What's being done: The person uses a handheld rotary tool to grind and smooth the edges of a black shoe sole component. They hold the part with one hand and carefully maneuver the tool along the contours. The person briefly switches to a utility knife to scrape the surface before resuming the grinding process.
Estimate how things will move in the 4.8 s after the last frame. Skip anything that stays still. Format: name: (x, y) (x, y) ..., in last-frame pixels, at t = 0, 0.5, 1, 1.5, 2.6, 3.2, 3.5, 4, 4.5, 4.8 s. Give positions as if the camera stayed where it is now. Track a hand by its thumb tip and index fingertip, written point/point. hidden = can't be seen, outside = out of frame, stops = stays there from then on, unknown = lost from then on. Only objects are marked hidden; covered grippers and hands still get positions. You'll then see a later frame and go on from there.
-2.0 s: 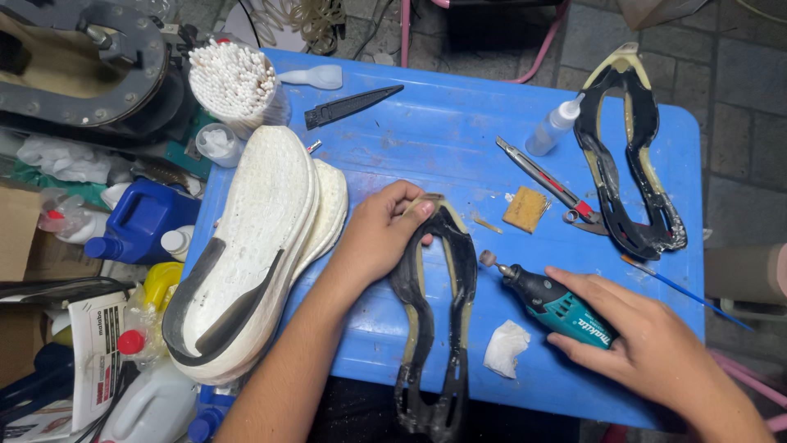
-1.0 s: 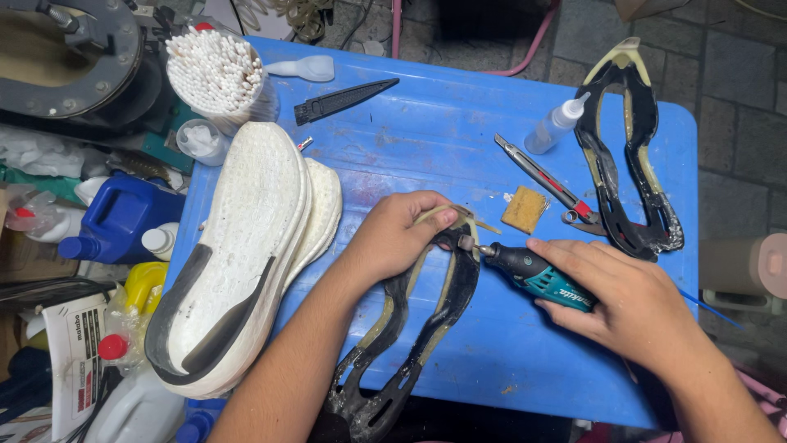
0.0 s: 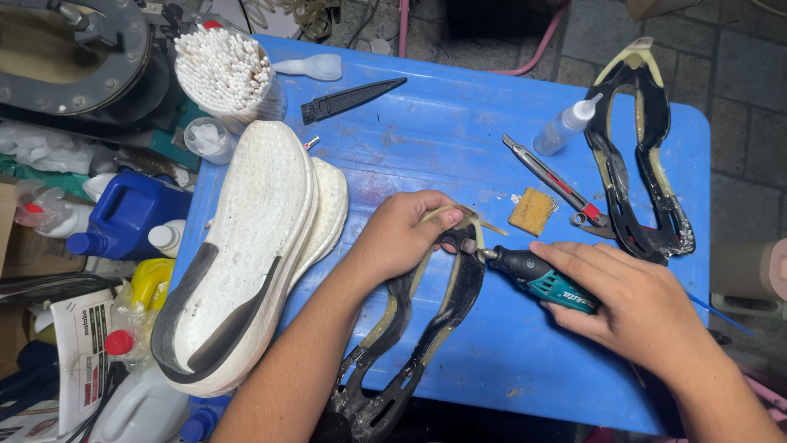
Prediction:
teal and black rotary tool: (553, 284) (550, 296) (550, 296) (554, 291) (556, 303) (548, 296) (546, 294) (545, 297) (542, 307) (547, 295)
left hand: (459, 213)/(463, 220) (457, 212)/(462, 217) (456, 207)/(460, 216) (456, 209)/(460, 218) (454, 205)/(447, 214) (458, 225)/(459, 223) (461, 226)/(459, 227) (460, 224)/(459, 224) stops
right hand: (543, 308)/(534, 243) (543, 321)/(524, 254) (542, 324)/(524, 255) (550, 318)/(537, 252) (545, 330)/(542, 266) (536, 326)/(520, 255) (531, 324)/(514, 252) (532, 324)/(514, 256) (538, 330)/(508, 267) (536, 320)/(527, 259)

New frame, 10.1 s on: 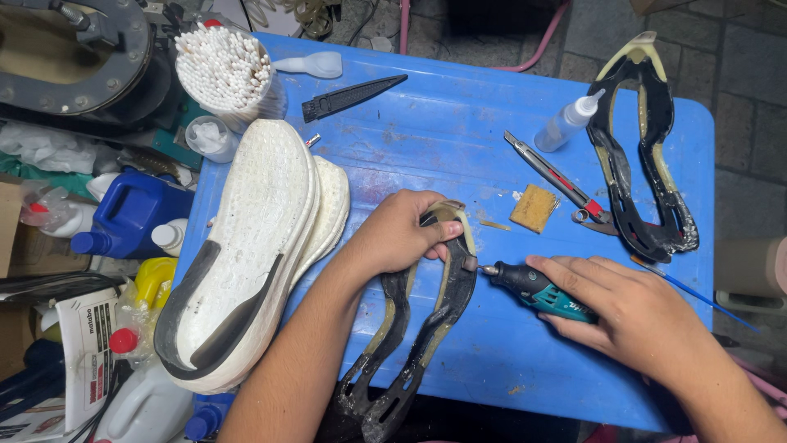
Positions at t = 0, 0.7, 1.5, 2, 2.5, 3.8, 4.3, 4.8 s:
teal and black rotary tool: (555, 298) (556, 298) (552, 304) (554, 301) (548, 294) (542, 311) stops
right hand: (543, 323)/(524, 256) (543, 321)/(525, 255) (546, 326)/(520, 264) (544, 326)/(521, 259) (543, 319)/(526, 253) (534, 334)/(507, 268) stops

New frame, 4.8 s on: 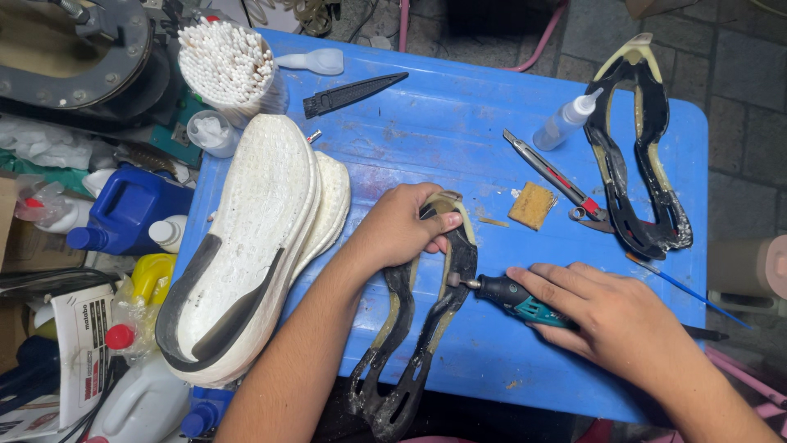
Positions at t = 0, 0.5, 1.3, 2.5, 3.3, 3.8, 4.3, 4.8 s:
teal and black rotary tool: (541, 308) (555, 309) (586, 324) (562, 303) (553, 284) stops
black cut-out shoe outsole: (416, 310) (415, 309) (427, 274) (426, 213) (425, 200) stops
left hand: (458, 218)/(456, 215) (458, 228)/(457, 209) (439, 196)/(414, 135) (452, 253)/(448, 226) (447, 243)/(459, 213) stops
right hand: (532, 332)/(505, 266) (545, 335)/(525, 265) (564, 355)/(569, 286) (551, 313)/(544, 254) (558, 285)/(533, 238) (552, 292)/(526, 249) stops

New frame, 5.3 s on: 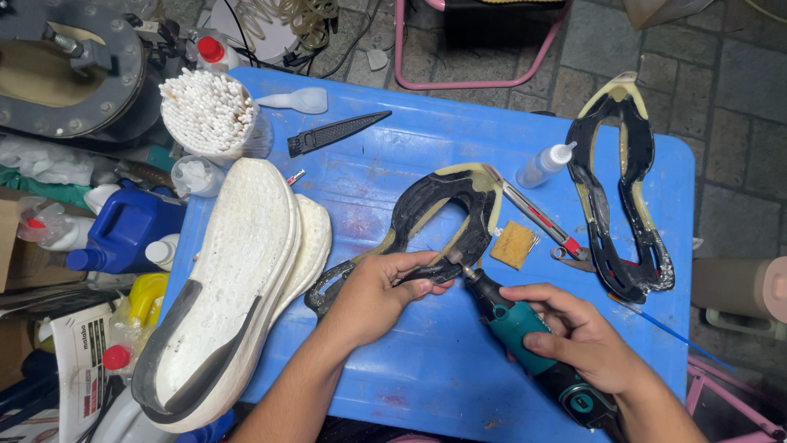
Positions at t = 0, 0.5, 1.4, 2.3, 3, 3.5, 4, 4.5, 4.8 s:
teal and black rotary tool: (524, 336) (524, 337) (533, 334) (523, 336) (535, 333) (542, 335) (540, 336) (536, 339) (530, 340)
right hand: (527, 342)/(506, 295) (527, 344)/(506, 298) (538, 338)/(517, 292) (526, 341)/(507, 297) (541, 337)/(519, 290) (549, 332)/(524, 287) (547, 335)/(522, 290) (542, 337)/(517, 295) (534, 343)/(512, 301)

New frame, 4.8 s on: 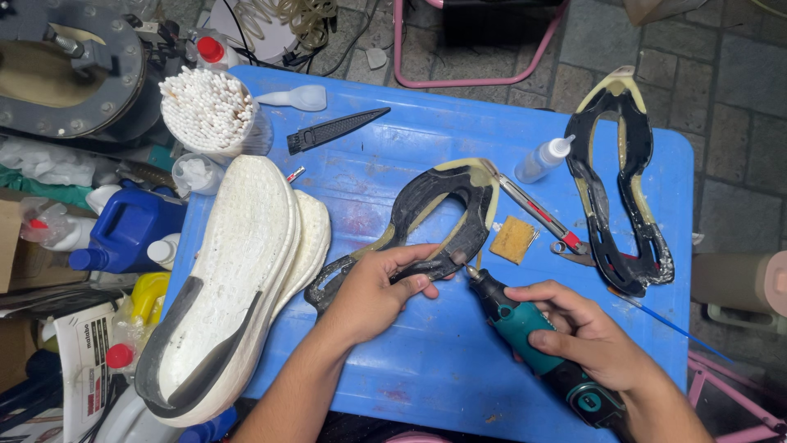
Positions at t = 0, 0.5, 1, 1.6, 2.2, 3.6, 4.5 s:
teal and black rotary tool: (529, 336) (535, 332) (530, 334) (531, 333) (551, 329) stops
right hand: (533, 339)/(511, 297) (540, 332)/(518, 288) (536, 337)/(512, 294) (537, 335)/(514, 290) (553, 334)/(533, 291) (549, 332)/(531, 289) (550, 338)/(530, 297)

